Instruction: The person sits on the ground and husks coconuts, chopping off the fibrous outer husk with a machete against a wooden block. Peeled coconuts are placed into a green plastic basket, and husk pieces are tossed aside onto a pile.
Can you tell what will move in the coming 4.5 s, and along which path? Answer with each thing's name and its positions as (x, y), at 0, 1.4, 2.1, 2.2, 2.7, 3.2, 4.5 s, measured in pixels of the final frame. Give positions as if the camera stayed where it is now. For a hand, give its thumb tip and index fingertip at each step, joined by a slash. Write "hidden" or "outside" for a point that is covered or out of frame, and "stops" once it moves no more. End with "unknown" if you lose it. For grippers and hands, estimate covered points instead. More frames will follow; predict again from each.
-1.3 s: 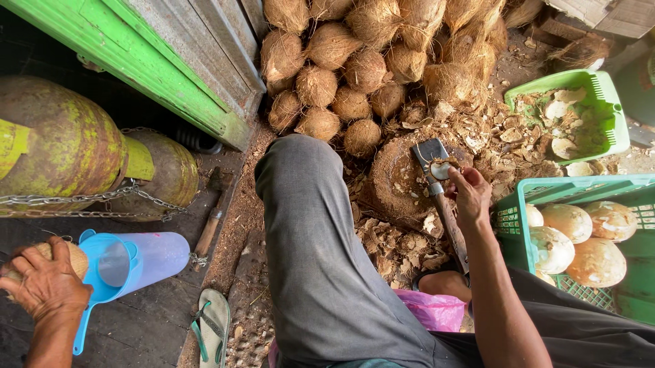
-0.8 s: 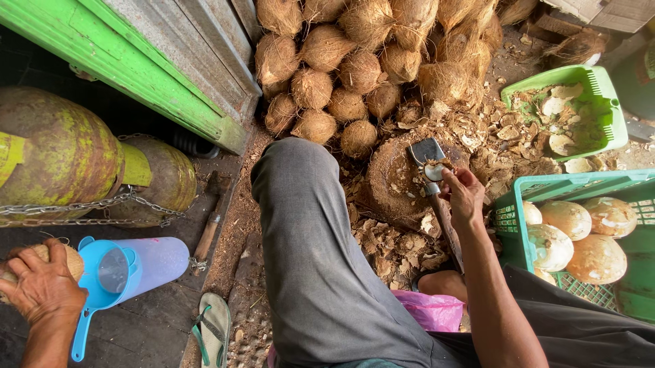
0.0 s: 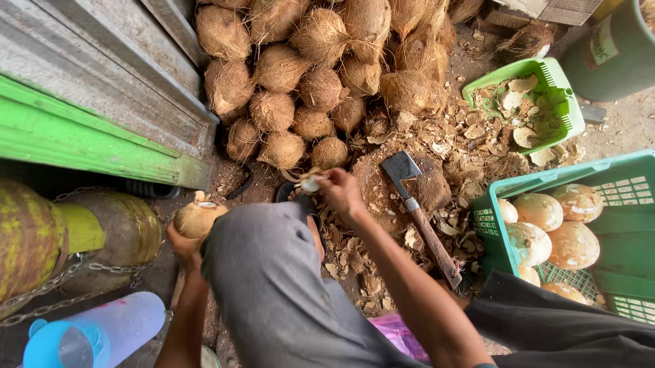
small round husked coconut: (200, 222) (228, 199) stops
wooden-handled machete: (412, 206) (408, 218) (517, 192) (513, 192) (469, 200) (477, 206) (404, 214)
brown fibrous coconut: (330, 153) (319, 166) (363, 107) (382, 129) (380, 177) (384, 177) (374, 180)
left hand: (216, 228)/(178, 220) (322, 165)/(295, 169) (347, 122)/(336, 74) (362, 160)/(365, 102) (373, 159)/(354, 143) (367, 159)/(361, 155) (373, 165)/(353, 159)
right hand: (321, 179)/(318, 178) (401, 242)/(410, 229) (472, 194)/(482, 186) (469, 199)/(474, 195) (432, 210)/(429, 211) (427, 218)/(420, 222) (379, 224)/(386, 237)

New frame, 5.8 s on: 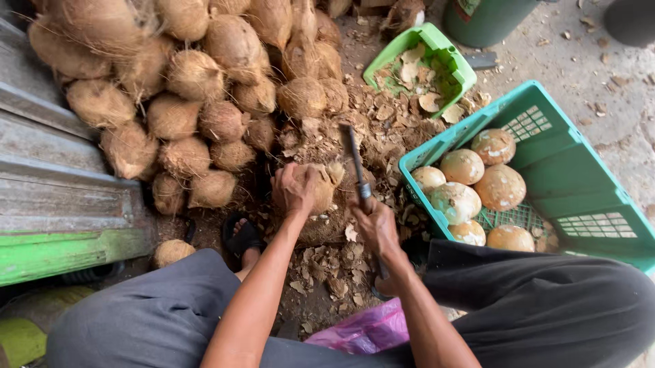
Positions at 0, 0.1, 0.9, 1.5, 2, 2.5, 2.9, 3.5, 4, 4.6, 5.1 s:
wooden-handled machete: (364, 191) (368, 177) (341, 187) (341, 187) (341, 187) (341, 187) (354, 180) (389, 168) (369, 195) (369, 207) (346, 206)
brown fibrous coconut: (311, 188) (304, 194) (299, 195) (291, 186) (297, 184) (305, 178) (313, 188) (307, 187) (311, 187) stops
tuft of coconut husk: hidden hidden (332, 199) (298, 236) hidden hidden hidden hidden hidden hidden hidden
left hand: (314, 168)/(300, 171) (307, 175)/(297, 169) (296, 177)/(289, 166) (302, 164)/(286, 166) (306, 157)/(288, 159) (326, 181)/(293, 156) (328, 176)/(296, 161) (298, 163)/(282, 174) (291, 159)/(298, 173) stops
right hand: (356, 206)/(355, 214) (357, 195)/(368, 201) (331, 193)/(329, 187) (313, 245)/(315, 237) (373, 223)/(366, 214) (386, 166)/(397, 143) (363, 203)/(366, 188) (378, 191)/(380, 184) (363, 213)/(366, 221) (353, 215)/(356, 222) (343, 217)/(348, 225)

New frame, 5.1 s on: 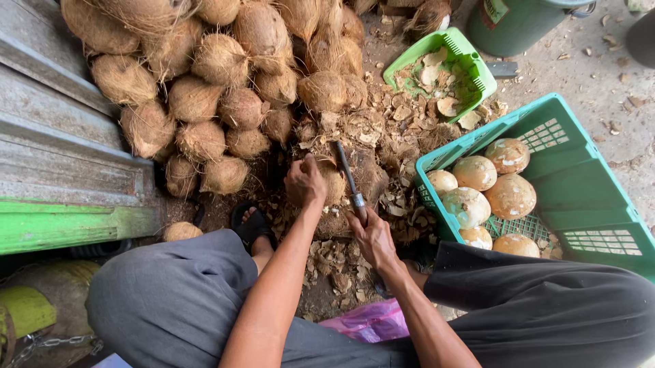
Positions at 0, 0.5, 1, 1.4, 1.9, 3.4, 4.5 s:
wooden-handled machete: (358, 201) (366, 199) (371, 199) (376, 197) (362, 202) (363, 203) (369, 196)
right hand: (351, 213)/(356, 221) (357, 203)/(364, 215) (359, 209)/(365, 222) (362, 204)/(367, 220) (353, 213)/(357, 219) (353, 215)/(356, 218) (356, 208)/(360, 222)

